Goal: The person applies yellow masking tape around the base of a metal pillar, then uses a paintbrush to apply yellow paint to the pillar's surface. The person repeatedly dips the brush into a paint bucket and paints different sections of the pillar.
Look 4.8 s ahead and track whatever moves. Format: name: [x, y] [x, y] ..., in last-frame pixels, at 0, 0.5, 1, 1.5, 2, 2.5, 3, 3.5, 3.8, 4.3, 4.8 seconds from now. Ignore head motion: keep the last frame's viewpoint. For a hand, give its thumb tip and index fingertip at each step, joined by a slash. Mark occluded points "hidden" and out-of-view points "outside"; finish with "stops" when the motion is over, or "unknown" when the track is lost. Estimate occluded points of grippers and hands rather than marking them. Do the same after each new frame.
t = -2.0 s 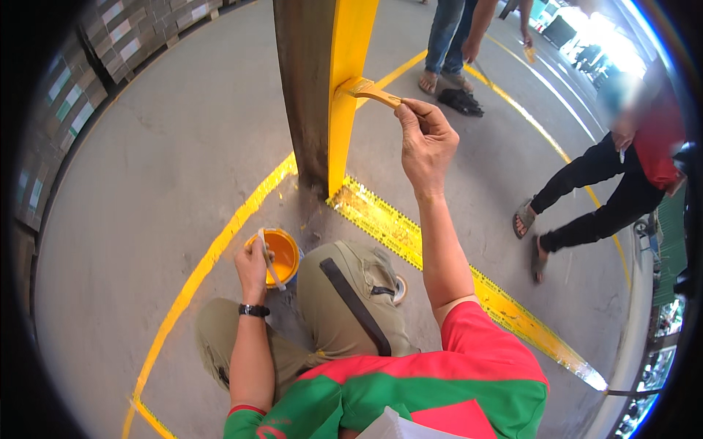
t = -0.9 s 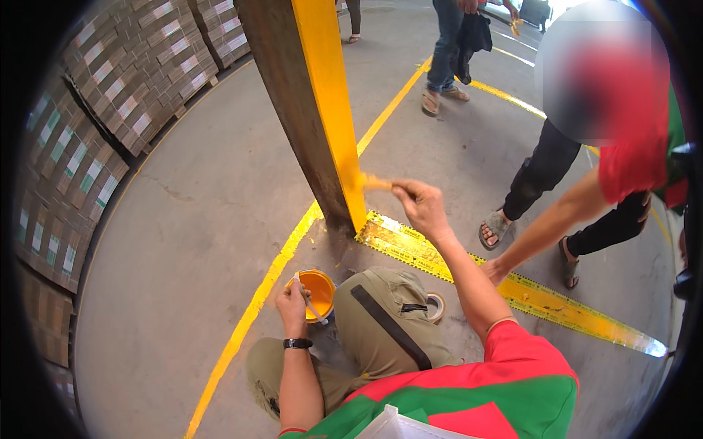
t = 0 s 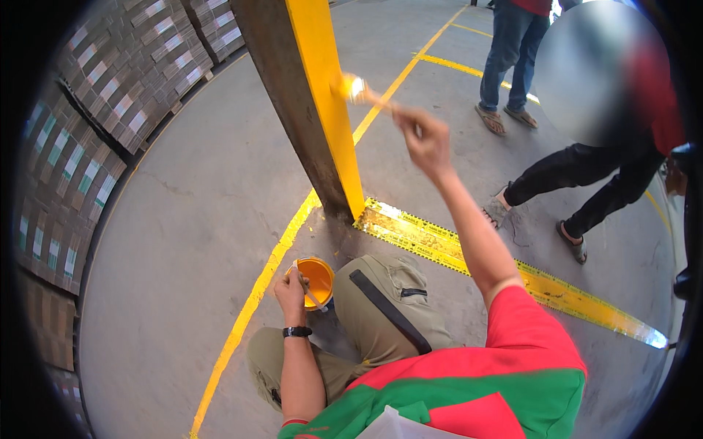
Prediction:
wooden-handled paintbrush: [373, 98] [347, 27] [352, 23] [317, 204] [280, 204] [281, 221] [277, 219] [270, 223] [279, 230] [268, 239] [169, 210]
blue bucket of yellow paint: [313, 284] [314, 285] [316, 287] [309, 274] [272, 243] [281, 251] [284, 240] [276, 243] [280, 245] [245, 225] [151, 203]
left hand: [293, 269]/[302, 276] [294, 268]/[302, 275] [296, 265]/[304, 273] [280, 245]/[288, 256] [241, 201]/[246, 213] [250, 195]/[257, 205] [244, 192]/[250, 208] [234, 197]/[240, 209] [239, 203]/[245, 216] [238, 213]/[244, 228] [144, 188]/[151, 209]
right hand: [400, 121]/[397, 113] [368, 11]/[370, 7] [378, 56]/[376, 43] [339, 197]/[339, 190] [304, 185]/[301, 178] [286, 223]/[283, 219] [277, 222]/[278, 211] [275, 229]/[272, 217] [281, 235]/[278, 225] [274, 245]/[273, 236] [165, 219]/[173, 207]

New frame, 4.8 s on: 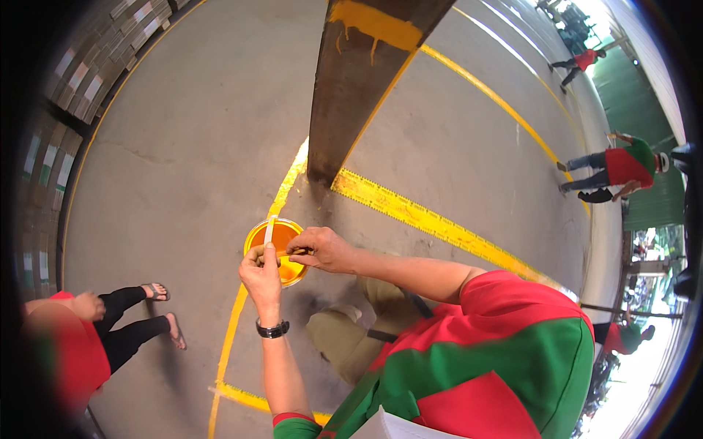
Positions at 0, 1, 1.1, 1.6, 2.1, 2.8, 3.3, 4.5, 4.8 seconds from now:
wooden-handled paintbrush: [292, 254] [246, 243] [248, 223] [216, 118] [214, 77] [229, 72] [235, 49] [245, 14] [264, 13]
blue bucket of yellow paint: [276, 251] [227, 224] [224, 201] [213, 99] [224, 59] [233, 54] [241, 29] outside outside
left hand: [267, 244]/[273, 253] [220, 207]/[226, 221] [220, 179]/[223, 194] [217, 89]/[216, 103] [229, 48]/[223, 58] [240, 46]/[232, 56] [255, 23]/[247, 33] outside outside
right hand: [294, 260]/[292, 251] [259, 257]/[249, 244] [257, 231]/[246, 216] [214, 135]/[218, 121] [205, 86]/[208, 83] [211, 79]/[222, 77] [219, 56]/[225, 62] [221, 21]/[229, 24] [229, 19]/[233, 25]

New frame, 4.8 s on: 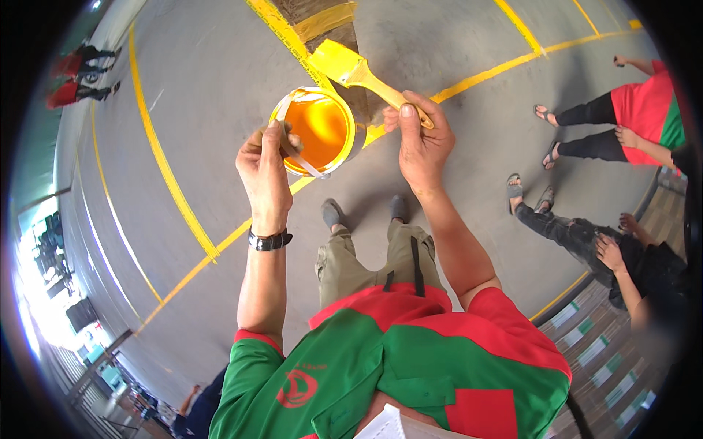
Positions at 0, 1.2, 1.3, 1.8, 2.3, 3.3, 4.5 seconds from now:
wooden-handled paintbrush: [367, 79] [355, 63] [347, 55] [318, 134] [313, 141] [315, 164] hidden
blue bucket of yellow paint: [313, 133] [296, 134] [297, 133] [299, 141] [305, 157] [298, 176] [287, 162]
left hand: [273, 124]/[291, 130] [279, 124]/[284, 131] [281, 123]/[286, 130] [281, 123]/[285, 125] [294, 137]/[298, 139] [271, 144]/[278, 141] [246, 131]/[252, 130]
right hand: [405, 107]/[404, 94] [376, 101]/[383, 88] [361, 83]/[370, 69] [328, 135]/[327, 129] [309, 143]/[311, 137] [326, 171]/[329, 158] [325, 201]/[342, 144]

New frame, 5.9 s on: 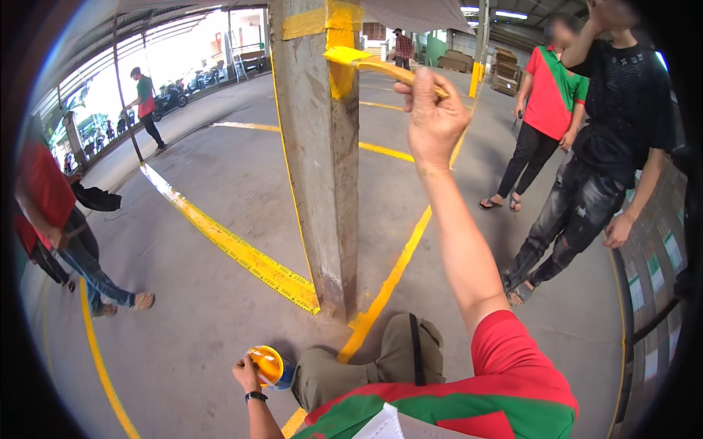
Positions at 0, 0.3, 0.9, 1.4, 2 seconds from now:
wooden-handled paintbrush: [377, 66] [383, 68] [403, 49] [387, 46] [299, 295]
blue bucket of yellow paint: [270, 369] [266, 369] [252, 367] [243, 361] [280, 337]
left hand: [245, 354]/[250, 359] [242, 355]/[249, 360] [222, 350]/[229, 357] [200, 334]/[210, 343] [245, 288]/[248, 294]
right hand: [420, 61]/[413, 60] [415, 72]/[410, 74] [436, 66]/[424, 65] [418, 58]/[410, 59] [299, 283]/[300, 274]

